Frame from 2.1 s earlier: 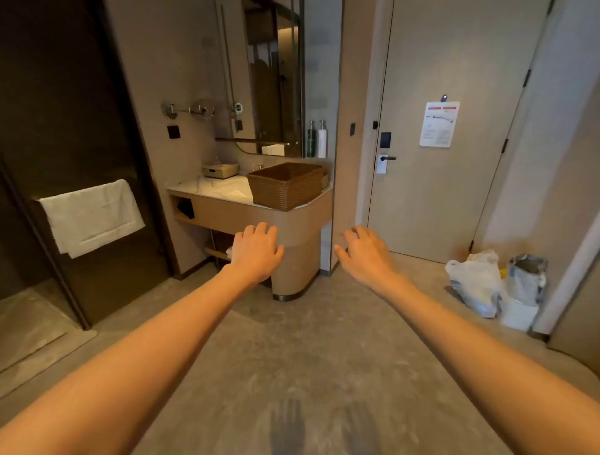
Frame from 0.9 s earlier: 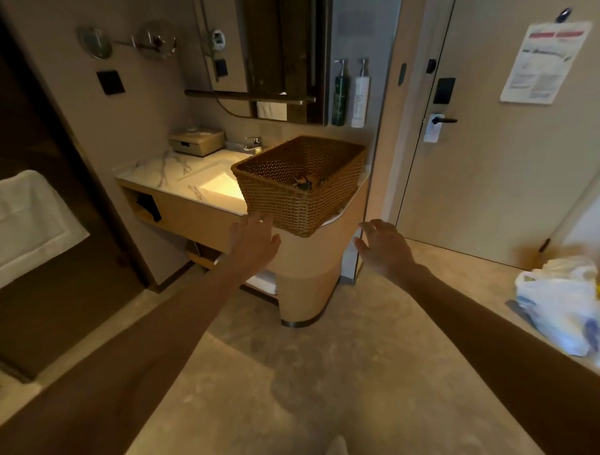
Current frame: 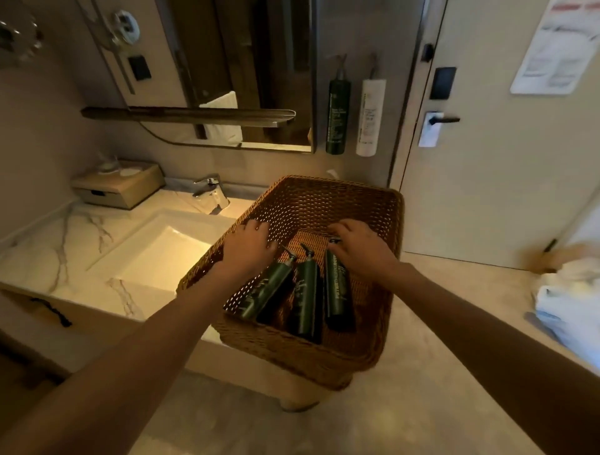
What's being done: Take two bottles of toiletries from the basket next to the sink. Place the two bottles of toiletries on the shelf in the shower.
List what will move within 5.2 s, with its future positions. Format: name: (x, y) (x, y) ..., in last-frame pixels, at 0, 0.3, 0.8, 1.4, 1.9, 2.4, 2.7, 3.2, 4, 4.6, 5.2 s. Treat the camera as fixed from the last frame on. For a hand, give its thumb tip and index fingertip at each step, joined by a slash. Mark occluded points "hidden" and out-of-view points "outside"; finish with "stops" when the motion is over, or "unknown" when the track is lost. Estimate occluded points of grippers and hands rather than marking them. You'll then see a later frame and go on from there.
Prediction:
dark green body cleanser pump bottle: (266, 289) (266, 289) (261, 286) (249, 235) (217, 212) (110, 320) outside hidden hidden hidden hidden
dark green body cleanser pump bottle: (305, 295) (305, 295) (305, 295) (303, 301) (281, 202) (235, 244) outside outside hidden hidden hidden
left hand: (276, 240)/(266, 222) (285, 275)/(279, 260) (285, 281)/(276, 264) (274, 241)/(263, 214) (244, 210)/(223, 179) (158, 288)/(83, 246) outside unknown
right hand: (329, 243)/(330, 224) (314, 246)/(320, 228) (309, 246)/(313, 233) (288, 286)/(308, 276) (270, 199)/(290, 174) (207, 245)/(220, 177) outside/(122, 398) outside unknown

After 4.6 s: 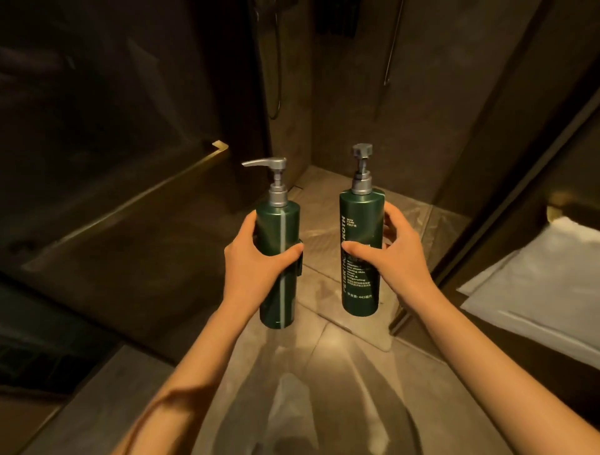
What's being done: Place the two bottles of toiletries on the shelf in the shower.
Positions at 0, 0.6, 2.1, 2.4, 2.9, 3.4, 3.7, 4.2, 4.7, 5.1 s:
dark green body cleanser pump bottle: (277, 254) (321, 113) outside outside outside outside outside outside stops
dark green body cleanser pump bottle: (361, 243) (368, 116) outside outside outside outside outside outside outside outside
left hand: (304, 246)/(276, 211) (335, 118)/(322, 101) outside outside outside outside outside outside outside outside
right hand: (341, 244)/(366, 200) (359, 121)/(375, 101) outside outside outside outside outside outside outside outside

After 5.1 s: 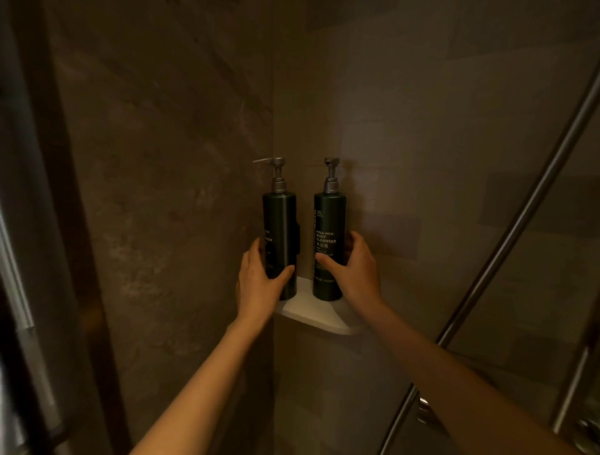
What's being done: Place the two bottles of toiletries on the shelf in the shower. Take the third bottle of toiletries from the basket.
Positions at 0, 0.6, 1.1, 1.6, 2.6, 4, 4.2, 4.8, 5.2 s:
dark green body cleanser pump bottle: (280, 239) (285, 251) hidden hidden hidden hidden hidden hidden hidden
left hand: (293, 266)/(260, 237) (272, 439)/(256, 398) outside unknown
right hand: (317, 256)/(346, 230) (339, 407)/(338, 384) outside outside outside unknown

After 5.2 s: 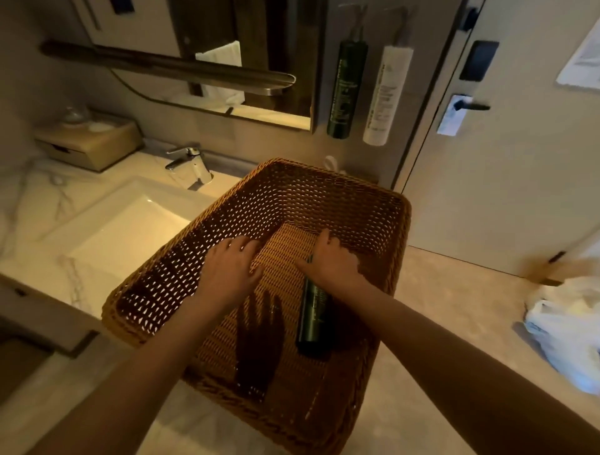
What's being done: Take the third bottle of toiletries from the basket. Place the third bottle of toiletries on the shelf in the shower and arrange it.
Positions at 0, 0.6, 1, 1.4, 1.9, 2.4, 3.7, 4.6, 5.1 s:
dark green shampoo pump bottle: (316, 304) (302, 300) (279, 221) (267, 213) hidden hidden hidden hidden hidden
left hand: (266, 263)/(258, 235) (260, 259)/(249, 238) (251, 247)/(246, 247) (179, 281)/(222, 275) outside unknown
right hand: (295, 260)/(328, 227) (279, 277)/(300, 266) (261, 229)/(275, 193) (224, 205)/(232, 129) unknown

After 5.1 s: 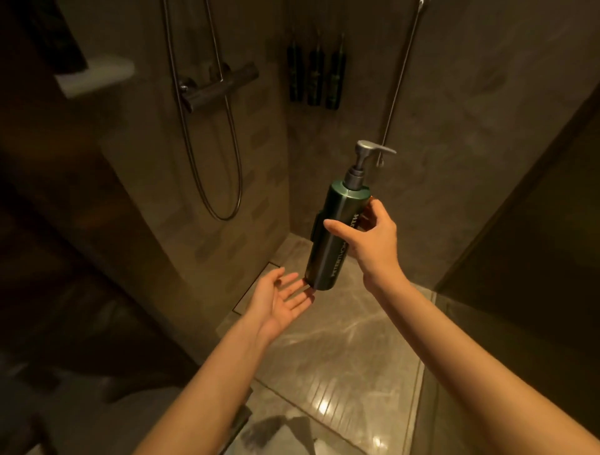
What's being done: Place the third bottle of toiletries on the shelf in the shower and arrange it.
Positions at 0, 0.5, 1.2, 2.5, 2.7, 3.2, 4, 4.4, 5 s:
dark green body cleanser pump bottle: (51, 31) (51, 31) (51, 31) (51, 31) (51, 31) (51, 31) outside outside outside
dark green shampoo pump bottle: (337, 228) (306, 139) (219, 42) outside outside outside stops
left hand: (288, 271)/(301, 275) (275, 183)/(284, 189) (218, 104)/(215, 106) (116, 35)/(73, 10) (116, 35)/(72, 10) outside (17, 28)/outside (6, 26)/outside outside
right hand: (324, 223)/(348, 198) (298, 135)/(311, 117) (218, 34)/(208, 11) outside outside outside outside (16, 2)/outside outside

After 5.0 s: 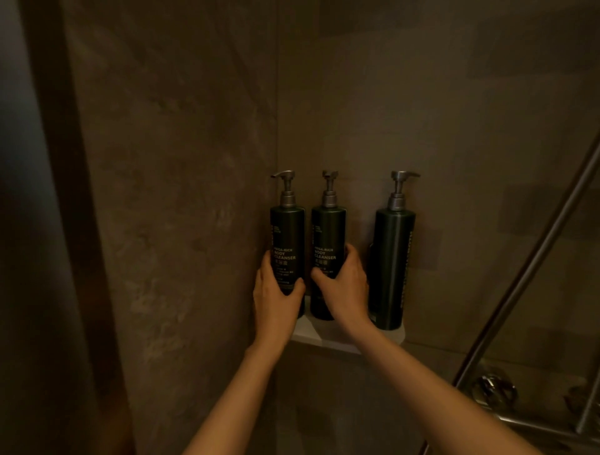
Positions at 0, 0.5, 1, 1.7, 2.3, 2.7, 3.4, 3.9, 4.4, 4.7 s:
left hand: (301, 279)/(273, 245) (303, 275)/(271, 241) (301, 281)/(276, 246) (297, 277)/(279, 245) (297, 275)/(277, 245) (294, 277)/(273, 246) (349, 272)/(308, 242) (350, 272)/(317, 240) stops
right hand: (313, 269)/(339, 240) (311, 274)/(343, 240) (317, 277)/(345, 243) (320, 275)/(345, 244) (318, 274)/(344, 243) (317, 274)/(346, 245) (372, 272)/(406, 243) (366, 276)/(385, 247) (361, 278)/(391, 251) (368, 280)/(391, 251)

